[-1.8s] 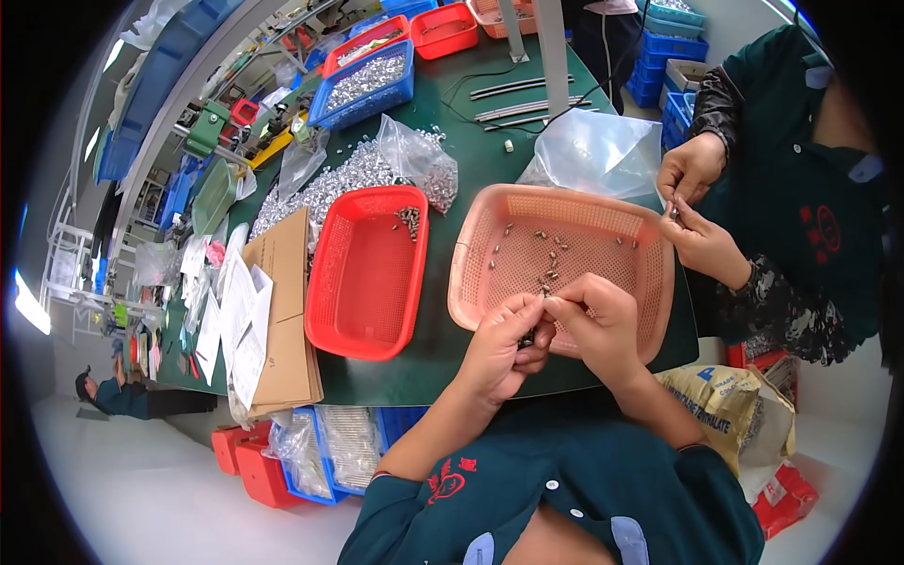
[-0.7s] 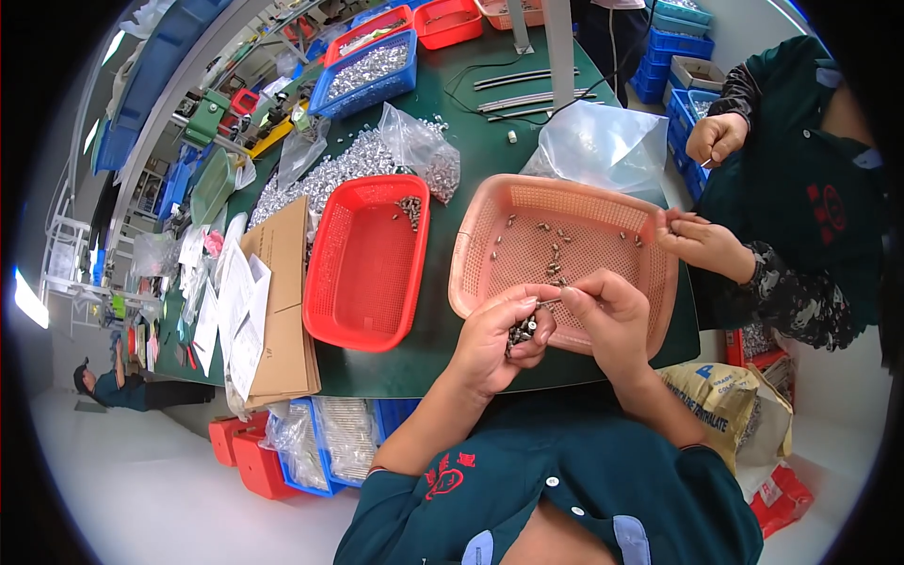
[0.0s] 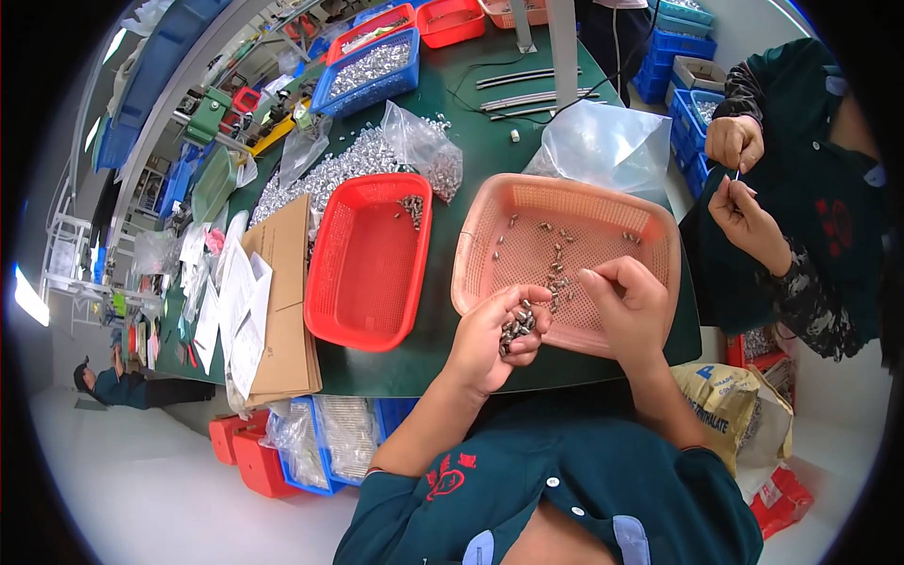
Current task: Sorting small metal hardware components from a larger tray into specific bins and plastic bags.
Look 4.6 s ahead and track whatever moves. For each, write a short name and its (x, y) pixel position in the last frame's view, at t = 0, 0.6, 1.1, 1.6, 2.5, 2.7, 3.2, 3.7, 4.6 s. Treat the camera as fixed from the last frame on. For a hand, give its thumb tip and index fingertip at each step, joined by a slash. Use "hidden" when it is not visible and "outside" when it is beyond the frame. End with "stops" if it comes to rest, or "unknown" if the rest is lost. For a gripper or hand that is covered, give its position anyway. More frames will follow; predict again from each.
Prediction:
thin metal pin: (571, 284) (544, 301) (553, 300) (558, 295) (581, 292) (574, 289) (552, 296) (547, 302) (566, 291)
handful of small metal parts: (517, 326) (517, 330) (521, 334) (522, 331) (417, 293) (429, 293) (509, 326) stops
small metal part: hidden hidden hidden hidden (400, 268) (372, 249) stops
left hand: (515, 286)/(543, 294) (522, 294)/(534, 297) (527, 291)/(535, 301) (534, 292)/(543, 310) (399, 264)/(424, 275) (408, 265)/(442, 264) (512, 289)/(528, 292) (521, 287)/(536, 294) (514, 287)/(539, 290)
right hand: (588, 272)/(595, 280) (560, 302)/(569, 301) (560, 306)/(569, 303) (568, 292)/(575, 298) (597, 277)/(600, 287) (588, 281)/(590, 289) (564, 294)/(570, 297) (558, 301)/(568, 300) (584, 281)/(590, 288)

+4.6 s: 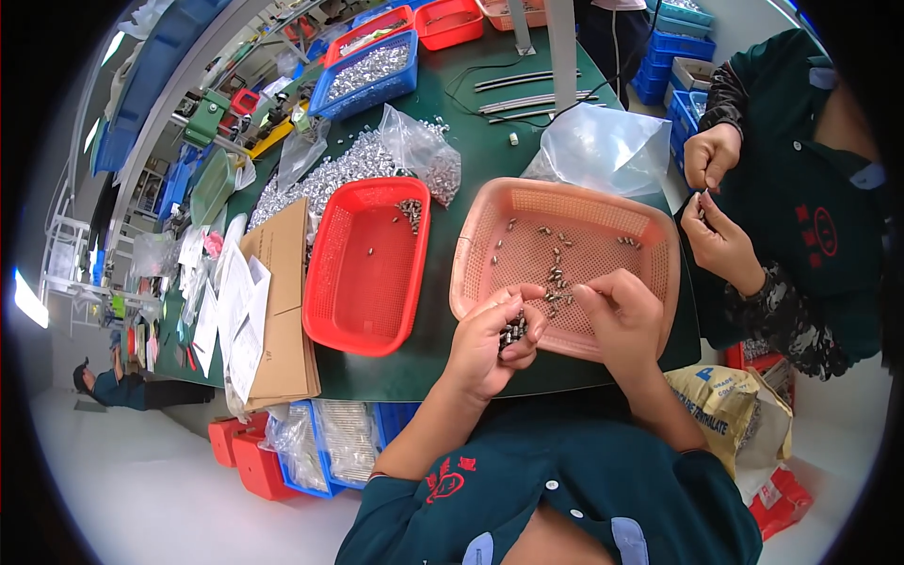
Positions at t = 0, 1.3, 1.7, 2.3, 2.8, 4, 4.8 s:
thin metal pin: (564, 295) hidden (557, 290) (539, 308) (568, 284) (551, 306) (563, 290)
left hand: (512, 291)/(537, 295) (529, 295)/(545, 313) (509, 290)/(535, 296) (517, 296)/(519, 310) (499, 291)/(524, 297) (528, 314)/(527, 309) (507, 292)/(534, 290)
right hand: (581, 285)/(588, 293) (555, 304)/(558, 307) (577, 289)/(588, 289) (551, 312)/(560, 307) (577, 282)/(580, 288) (558, 304)/(562, 304) (581, 282)/(588, 289)

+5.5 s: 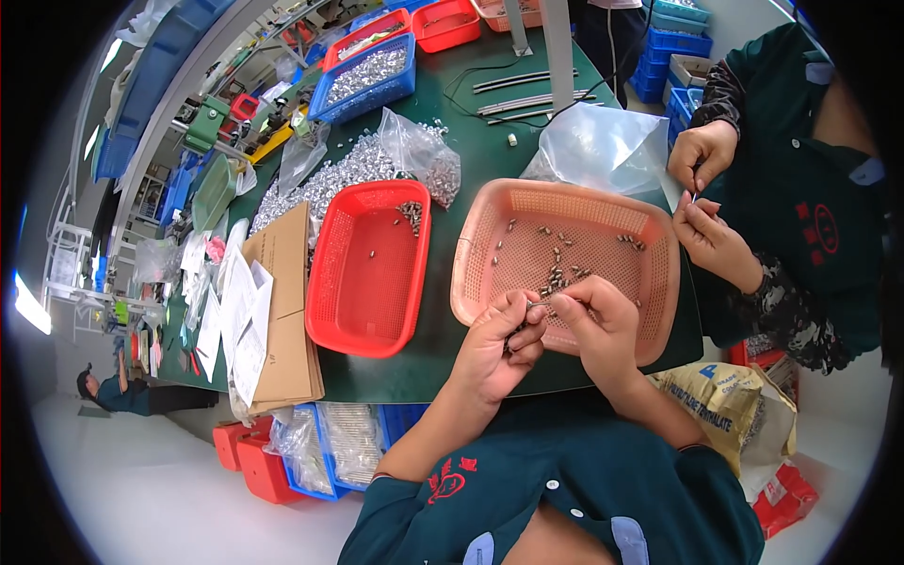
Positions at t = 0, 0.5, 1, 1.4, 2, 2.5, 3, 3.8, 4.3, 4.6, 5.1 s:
thin metal pin: (544, 301) (539, 311) (553, 293) (549, 298) (543, 306) (549, 300) (536, 311) (550, 298) (531, 314) (541, 300) (544, 308)
left hand: (516, 296)/(527, 298) (517, 298)/(526, 300) (505, 290)/(527, 288) (514, 303)/(525, 300) (518, 298)/(533, 306) (512, 305)/(530, 298) (517, 306)/(527, 301) (510, 299)/(525, 300) (514, 298)/(527, 310) (526, 297)/(529, 316) (500, 285)/(513, 300)
right hand: (559, 301)/(563, 304) (558, 309)/(564, 307) (571, 285)/(576, 293) (562, 294)/(565, 299) (557, 294)/(557, 304) (568, 293)/(577, 297) (550, 306)/(559, 304) (562, 295)/(569, 299) (543, 309)/(552, 307) (550, 296)/(553, 303) (561, 304)/(566, 301)

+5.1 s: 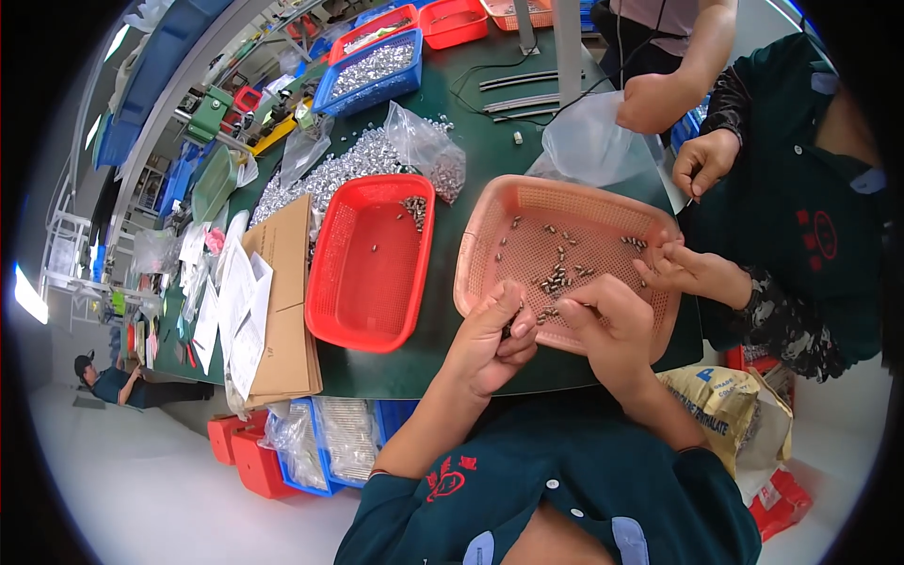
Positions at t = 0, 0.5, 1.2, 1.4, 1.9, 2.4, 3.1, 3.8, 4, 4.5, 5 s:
thin metal pin: (549, 308) (538, 314) (558, 289) (563, 294) (547, 312) (551, 310) (574, 283) (552, 300) (546, 305) (545, 300) (561, 296)
handful of small metal parts: (508, 328) (517, 332) (511, 327) (514, 331) (524, 342) (520, 344) (514, 318) (510, 336) (513, 339) (526, 339) (513, 326)
left hand: (506, 283)/(518, 298) (518, 286)/(521, 304) (512, 293)/(529, 294) (518, 297)/(529, 298) (531, 298)/(533, 310) (533, 301)/(535, 317) (521, 275)/(537, 298) (517, 294)/(532, 306) (522, 297)/(533, 312) (526, 288)/(544, 319) (512, 299)/(530, 298)
right hand: (566, 304)/(572, 301) (557, 312)/(559, 309) (580, 281)/(588, 285) (576, 292)/(585, 294) (556, 316)/(566, 314) (563, 307)/(566, 310) (590, 280)/(590, 285) (563, 297)/(569, 300) (561, 303)/(565, 304) (556, 302)/(559, 302) (578, 291)/(585, 295)

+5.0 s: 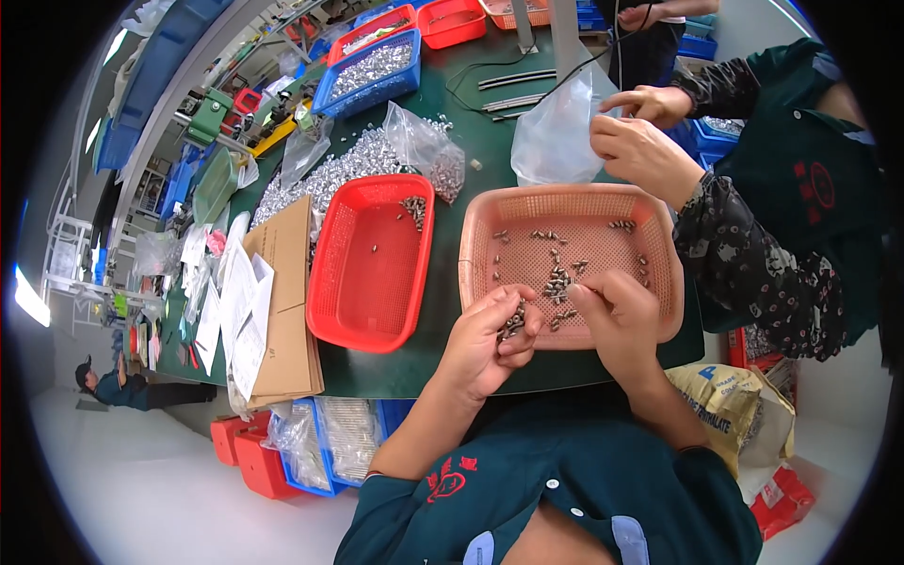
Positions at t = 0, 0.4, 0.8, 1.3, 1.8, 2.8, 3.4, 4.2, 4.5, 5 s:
thin metal pin: (559, 292) (537, 305) (542, 308) (561, 286) (547, 305) (556, 296) (547, 303) (550, 295) (547, 296) (563, 300)
handful of small metal parts: (513, 322) (517, 329) (521, 337) (518, 329) (520, 331) (525, 316) (528, 327) (524, 323) (524, 325) (405, 281)
small metal part: hidden hidden hidden hidden hidden hidden hidden hidden (538, 300) (396, 244)
left hand: (511, 296)/(530, 295) (517, 293)/(529, 302) (529, 291)/(535, 307) (531, 287)/(541, 301) (530, 285)/(550, 278) (521, 294)/(534, 290) (529, 292)/(529, 297) (529, 299)/(532, 289) (531, 301)/(528, 293) (396, 249)/(402, 246)
right hand: (577, 287)/(584, 291) (558, 299)/(559, 302) (553, 308)/(558, 306) (573, 286)/(575, 288) (560, 300)/(564, 303) (570, 295)/(576, 290) (557, 308)/(566, 305) (564, 292)/(567, 295) (566, 295)/(571, 300) (573, 295)/(575, 298)

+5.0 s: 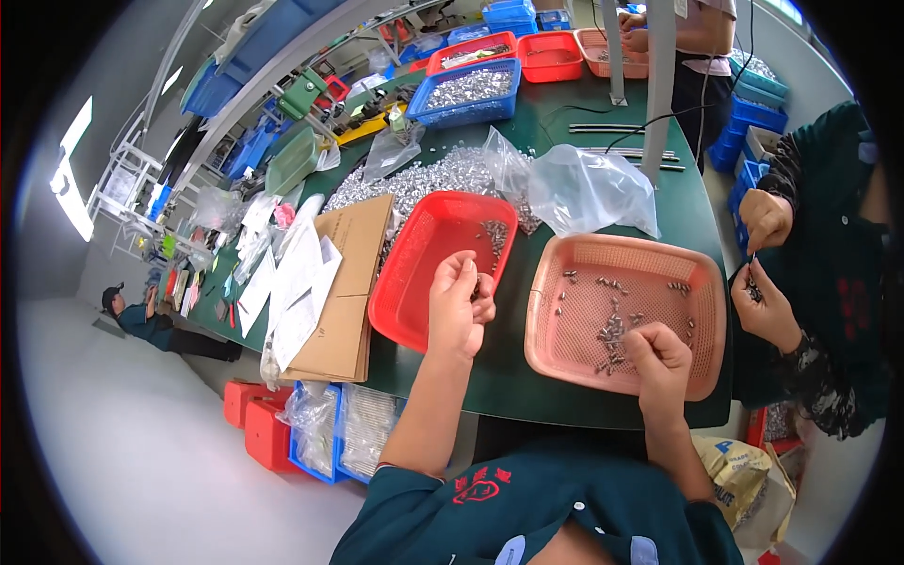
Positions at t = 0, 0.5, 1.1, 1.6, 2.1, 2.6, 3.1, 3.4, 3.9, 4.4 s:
thin metal pin: (616, 340) (596, 335) (597, 348) (614, 331) (598, 338) (604, 339) (601, 333) (598, 340) (644, 328) (610, 334)
handful of small metal parts: (475, 294) (568, 352) (572, 364) (566, 346) (571, 358) (570, 369) hidden hidden hidden (533, 322)
small metal part: (470, 258) (440, 253) stops
small metal part: hidden hidden hidden hidden hidden hidden hidden (598, 339) (511, 299) (438, 266)
left hand: (473, 263)/(479, 261) (579, 310)/(589, 323) (593, 319)/(593, 331) (573, 307)/(585, 324) (580, 315)/(589, 333) (585, 320)/(582, 340) (588, 315)/(588, 345) (591, 308)/(591, 343) (516, 281)/(514, 307) (531, 300)/(545, 294)
right hand: (626, 338)/(627, 341) (609, 338)/(611, 339) (605, 351)/(613, 348) (627, 329)/(627, 338) (608, 343)/(614, 341) (609, 346)/(618, 344) (607, 340)/(612, 342) (605, 341)/(609, 344) (659, 319)/(657, 327) (623, 331)/(623, 339)

